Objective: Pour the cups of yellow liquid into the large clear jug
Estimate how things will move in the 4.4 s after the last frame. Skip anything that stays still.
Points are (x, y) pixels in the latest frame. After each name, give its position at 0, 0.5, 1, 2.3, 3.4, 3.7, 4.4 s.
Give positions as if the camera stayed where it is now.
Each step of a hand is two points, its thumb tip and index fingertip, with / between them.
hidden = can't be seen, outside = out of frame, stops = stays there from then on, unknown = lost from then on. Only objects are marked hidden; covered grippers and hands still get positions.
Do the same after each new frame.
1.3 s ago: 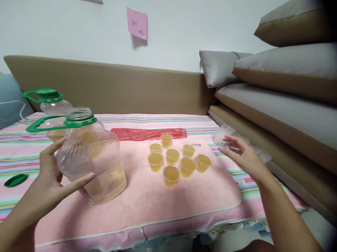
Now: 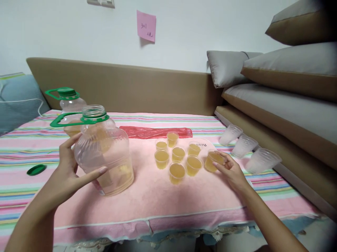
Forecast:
clear plastic cup: (214, 162) (214, 144) (163, 114) (117, 116) (112, 111) (110, 110) (108, 108)
large open clear jug with green handle: (104, 153) (106, 156) (106, 158) (103, 161) stops
left hand: (105, 165)/(82, 134) (108, 166)/(85, 135) (109, 172)/(85, 138) (109, 175)/(87, 140) stops
right hand: (213, 161)/(214, 152) (214, 142)/(214, 131) (160, 109)/(161, 100) (106, 119)/(115, 102) (105, 121)/(107, 100) (105, 121)/(103, 100) (101, 123)/(103, 99)

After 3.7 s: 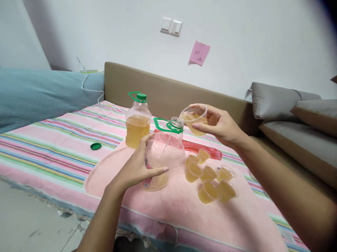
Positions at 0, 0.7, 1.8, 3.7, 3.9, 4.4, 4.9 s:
clear plastic cup: (195, 120) (196, 118) (196, 115) (194, 110) (192, 106) (190, 105) (186, 103)
right hand: (192, 127)/(188, 110) (192, 128)/(188, 109) (193, 128)/(186, 109) (192, 126)/(185, 108) (192, 123)/(183, 105) (190, 124)/(182, 108) (189, 122)/(182, 103)

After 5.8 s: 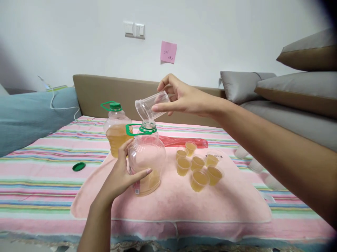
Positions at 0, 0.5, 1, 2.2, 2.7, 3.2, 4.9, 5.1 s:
clear plastic cup: (152, 106) (153, 105) (154, 106) (154, 104) (221, 124) (241, 148) (227, 148) (226, 147)
large open clear jug with green handle: (147, 160) (147, 159) (147, 159) (147, 160) (148, 156) (143, 154) stops
right hand: (154, 113)/(159, 94) (153, 105)/(153, 90) (155, 100)/(154, 95) (153, 93)/(166, 93) (231, 119)/(228, 127) (231, 146)/(247, 143) (223, 146)/(230, 142) (222, 146)/(230, 143)

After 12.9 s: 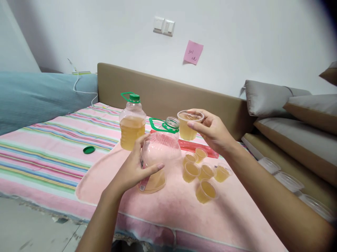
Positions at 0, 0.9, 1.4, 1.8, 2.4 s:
clear plastic cup: (189, 125) (191, 122) (192, 120) stops

